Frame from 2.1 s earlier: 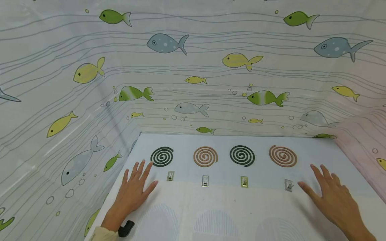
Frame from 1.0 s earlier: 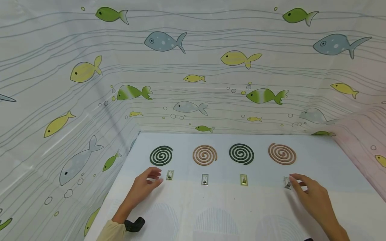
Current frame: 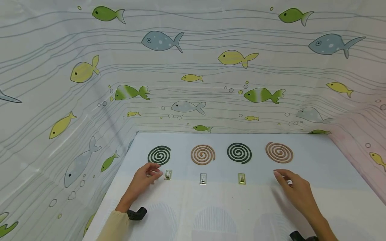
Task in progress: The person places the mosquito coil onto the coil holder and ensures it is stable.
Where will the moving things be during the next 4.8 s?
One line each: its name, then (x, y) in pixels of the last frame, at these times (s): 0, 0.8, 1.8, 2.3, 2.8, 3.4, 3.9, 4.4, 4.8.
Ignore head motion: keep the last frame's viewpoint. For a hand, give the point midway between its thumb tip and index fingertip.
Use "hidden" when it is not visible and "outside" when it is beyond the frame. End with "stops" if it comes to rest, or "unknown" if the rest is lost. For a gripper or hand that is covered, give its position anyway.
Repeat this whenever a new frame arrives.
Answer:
left hand: (156, 171) (146, 162) (138, 155) (138, 154) (143, 155) (146, 158) (146, 160) (146, 159) (146, 156)
right hand: (272, 173) (217, 163) (169, 157) (164, 157) stops

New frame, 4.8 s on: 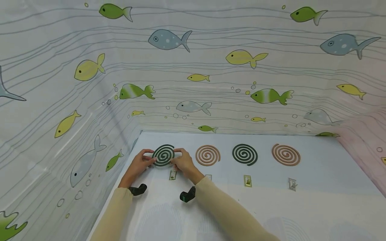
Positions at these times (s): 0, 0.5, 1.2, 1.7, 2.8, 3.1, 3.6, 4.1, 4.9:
dark green mosquito coil: (163, 155) (165, 157) (168, 159) (169, 162) (170, 170) (171, 173) stops
left hand: (151, 156) (152, 158) (155, 160) (156, 161) (159, 172) (161, 175) stops
right hand: (168, 155) (169, 155) (170, 158) (171, 162) (172, 170) (172, 173) (172, 175) (172, 175) (168, 176)

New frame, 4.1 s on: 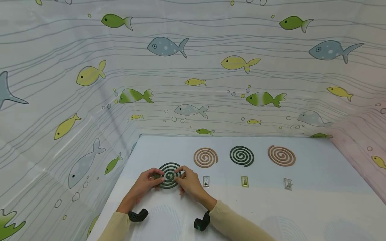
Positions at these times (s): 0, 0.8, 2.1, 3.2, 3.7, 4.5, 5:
left hand: (160, 178) (161, 179) (163, 177) (163, 177) (161, 178) (154, 174) (155, 162)
right hand: (170, 176) (167, 178) (165, 178) (165, 178) (168, 177) (173, 171) (177, 167)

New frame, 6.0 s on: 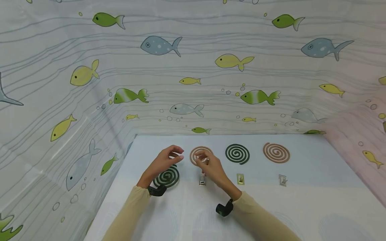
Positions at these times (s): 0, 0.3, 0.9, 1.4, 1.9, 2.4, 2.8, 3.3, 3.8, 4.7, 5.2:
light brown mosquito coil: (201, 156) (201, 156) (201, 156) (201, 156) (201, 157) (200, 158) (201, 156) (202, 155) (202, 159) (201, 163) (200, 167)
left hand: (180, 155) (186, 153) (191, 151) (191, 154) (191, 156) (191, 156) (190, 155) (192, 154) (195, 161) (194, 166) (195, 173)
right hand: (192, 159) (197, 156) (202, 153) (204, 155) (204, 156) (205, 156) (203, 151) (204, 149) (203, 152) (202, 162) (202, 168)

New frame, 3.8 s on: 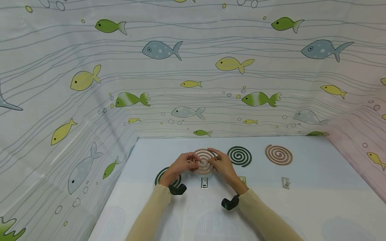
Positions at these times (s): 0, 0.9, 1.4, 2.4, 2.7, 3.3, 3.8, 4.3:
light brown mosquito coil: (204, 161) (202, 165) (202, 170) (203, 177) (203, 179) stops
left hand: (196, 164) (196, 169) (196, 176) (198, 181) (197, 183) stops
right hand: (204, 155) (203, 164) (203, 170) (204, 178) stops

